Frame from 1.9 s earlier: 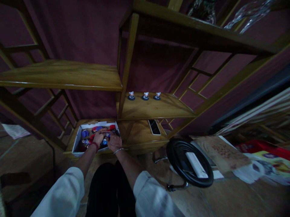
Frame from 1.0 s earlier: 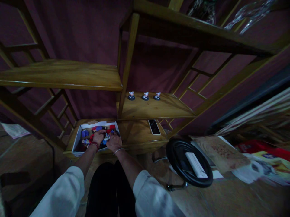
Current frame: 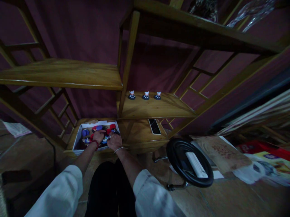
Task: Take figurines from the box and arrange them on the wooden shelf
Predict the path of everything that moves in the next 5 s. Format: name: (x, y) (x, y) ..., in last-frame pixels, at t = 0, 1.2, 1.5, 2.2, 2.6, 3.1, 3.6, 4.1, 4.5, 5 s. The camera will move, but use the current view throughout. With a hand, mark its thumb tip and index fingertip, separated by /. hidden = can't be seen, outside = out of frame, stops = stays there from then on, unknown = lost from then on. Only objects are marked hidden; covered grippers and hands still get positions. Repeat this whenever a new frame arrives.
right hand: (110, 140)/(110, 137) (110, 141)/(109, 137) (110, 140)/(110, 136) (112, 139)/(111, 132) (112, 136)/(112, 131) (110, 138)/(108, 136) (107, 139)/(107, 137) (106, 138)/(106, 137) (105, 138)/(107, 136) (110, 136)/(110, 133)

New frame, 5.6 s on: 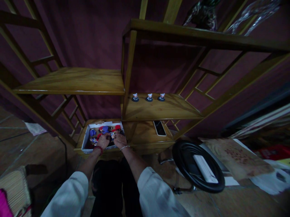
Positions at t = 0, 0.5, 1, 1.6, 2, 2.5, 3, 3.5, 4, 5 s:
left hand: (109, 137)/(111, 136) (108, 138)/(112, 134) (110, 139)/(113, 136) (101, 138)/(104, 137) (100, 142)/(101, 139) (99, 139)/(100, 138) unknown

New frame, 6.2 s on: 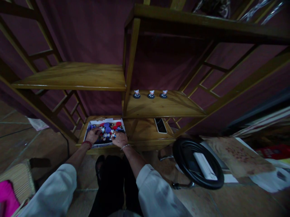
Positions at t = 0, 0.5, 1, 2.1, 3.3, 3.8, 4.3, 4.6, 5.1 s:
left hand: (99, 132)/(101, 130) (107, 133)/(110, 133) (110, 136)/(114, 131) (109, 136)/(114, 130) (108, 134)/(110, 131) (109, 133)/(109, 131) (109, 133)/(111, 132) (110, 134)/(112, 133) (106, 132)/(109, 131)

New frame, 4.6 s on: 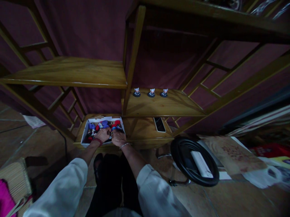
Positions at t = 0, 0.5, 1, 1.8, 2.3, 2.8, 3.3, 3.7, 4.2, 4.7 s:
left hand: (108, 132)/(111, 132) (105, 131)/(108, 129) (100, 135)/(103, 134) unknown

